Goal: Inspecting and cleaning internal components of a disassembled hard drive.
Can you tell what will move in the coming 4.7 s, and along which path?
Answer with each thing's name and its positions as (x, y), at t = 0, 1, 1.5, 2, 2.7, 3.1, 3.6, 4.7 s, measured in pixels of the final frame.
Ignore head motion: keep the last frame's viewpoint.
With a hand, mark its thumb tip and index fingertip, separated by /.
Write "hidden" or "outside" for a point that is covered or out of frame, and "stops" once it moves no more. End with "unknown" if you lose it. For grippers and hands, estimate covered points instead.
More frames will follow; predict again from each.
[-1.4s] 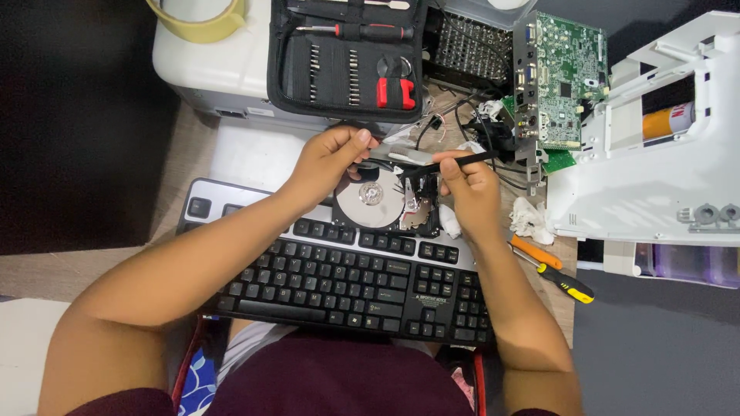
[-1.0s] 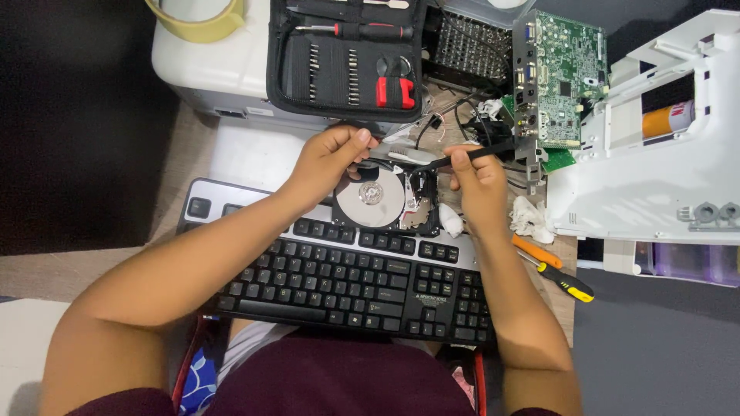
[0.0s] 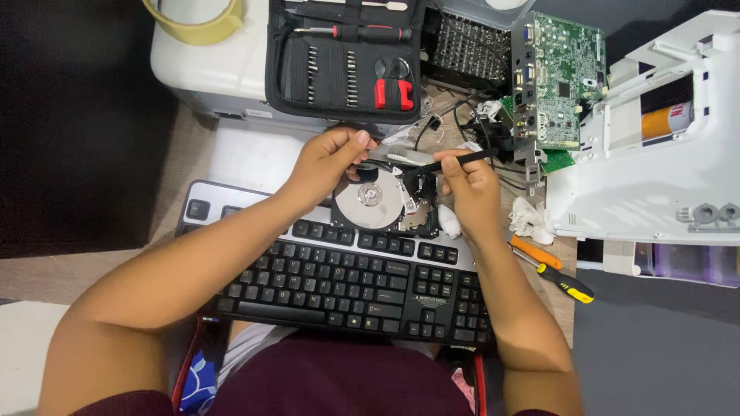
opened hard drive: (384, 199) (384, 198) (389, 195) (391, 202) (389, 194) (394, 191) (394, 191) (386, 170)
black tweezers: (454, 161) (452, 163) (460, 161) (460, 157) (456, 160) (454, 157) (457, 159) (483, 167)
left hand: (366, 132)/(370, 152) (367, 129)/(369, 152) (352, 121)/(364, 131) (341, 124)/(357, 133) (374, 155)/(380, 147) (330, 75)/(331, 69) (338, 179)/(309, 179) (342, 147)/(349, 146)
right hand: (443, 156)/(432, 159) (444, 158)/(433, 160) (452, 155)/(441, 154) (468, 149)/(448, 152) (461, 151)/(444, 153) (460, 151)/(447, 152) (461, 150)/(448, 153) (485, 162)/(465, 163)

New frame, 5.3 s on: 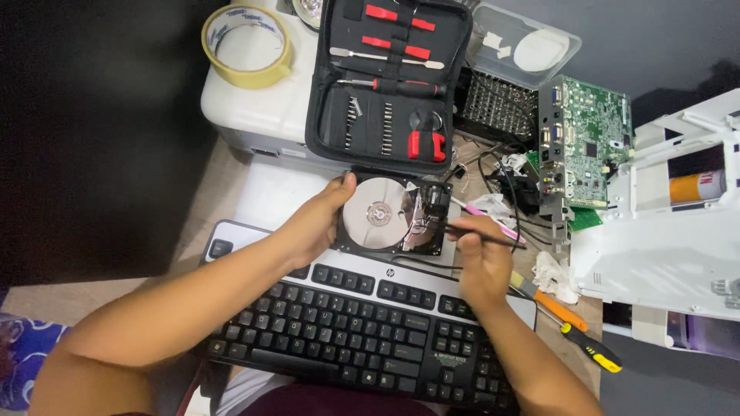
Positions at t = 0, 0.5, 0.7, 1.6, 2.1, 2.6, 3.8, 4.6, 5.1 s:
black tweezers: (480, 236) (490, 220) (484, 217) (481, 214) (475, 216) (473, 218) (464, 222) stops
left hand: (356, 171)/(362, 174) (351, 188)/(366, 194) (369, 192)/(362, 181) (362, 197)/(364, 189) (377, 193)/(362, 181) (376, 195)/(363, 183) (374, 197)/(363, 185) (373, 197)/(366, 192) (374, 198)/(367, 193)
right hand: (469, 234)/(452, 222) (472, 211)/(476, 209) (469, 209)/(462, 201) (469, 206)/(459, 199) (463, 210)/(453, 200) (458, 213)/(449, 204) (449, 218)/(440, 208) (446, 221)/(437, 214) (446, 222)/(437, 214)

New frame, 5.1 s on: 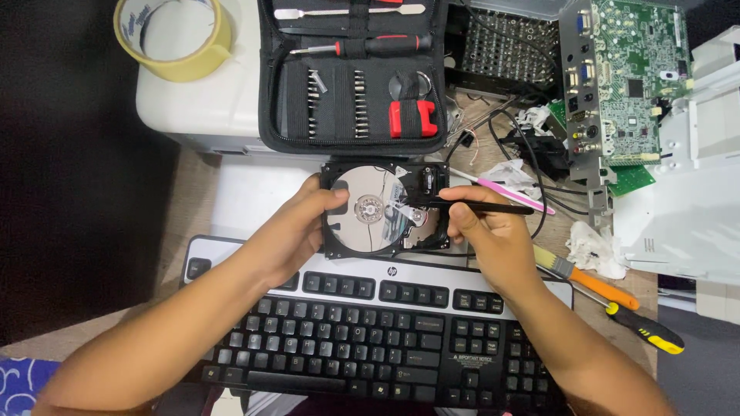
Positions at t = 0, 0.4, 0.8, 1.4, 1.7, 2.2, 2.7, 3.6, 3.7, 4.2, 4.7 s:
black tweezers: (474, 206) (486, 201) (493, 196) (492, 195) (487, 199) (488, 208) (477, 197) (474, 201) (474, 200) (479, 198) (481, 198)
left hand: (354, 192)/(355, 182) (355, 192)/(355, 179) (356, 192)/(355, 178) (354, 191)/(353, 179) (354, 190)/(353, 181) (355, 182)/(349, 163) (345, 187)/(348, 169) (354, 184)/(348, 165) (354, 183)/(348, 165) (353, 184)/(354, 169) (352, 184)/(353, 169)
right hand: (454, 205)/(445, 196) (465, 196)/(452, 191) (476, 188)/(463, 188) (474, 189)/(462, 186) (467, 194)/(458, 188) (461, 208)/(450, 198) (478, 193)/(455, 187) (470, 192)/(450, 189) (471, 192)/(450, 189) (478, 187)/(456, 185) (476, 188)/(458, 185)

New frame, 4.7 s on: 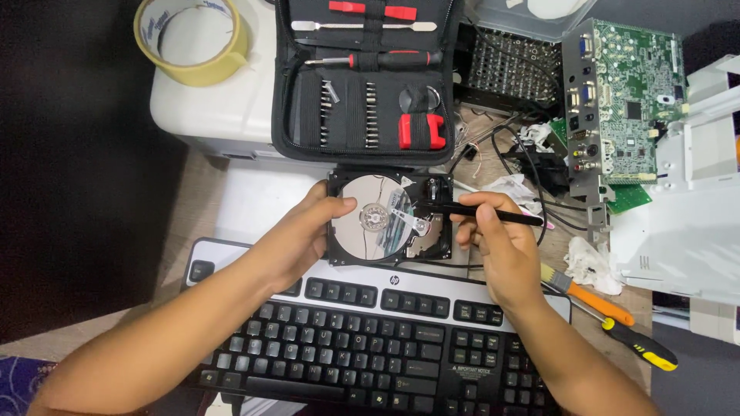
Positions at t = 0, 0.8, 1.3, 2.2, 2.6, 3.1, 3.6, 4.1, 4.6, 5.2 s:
right hand: (481, 205)/(463, 200) (471, 211)/(475, 198) (467, 211)/(464, 195) (475, 210)/(472, 195) stops

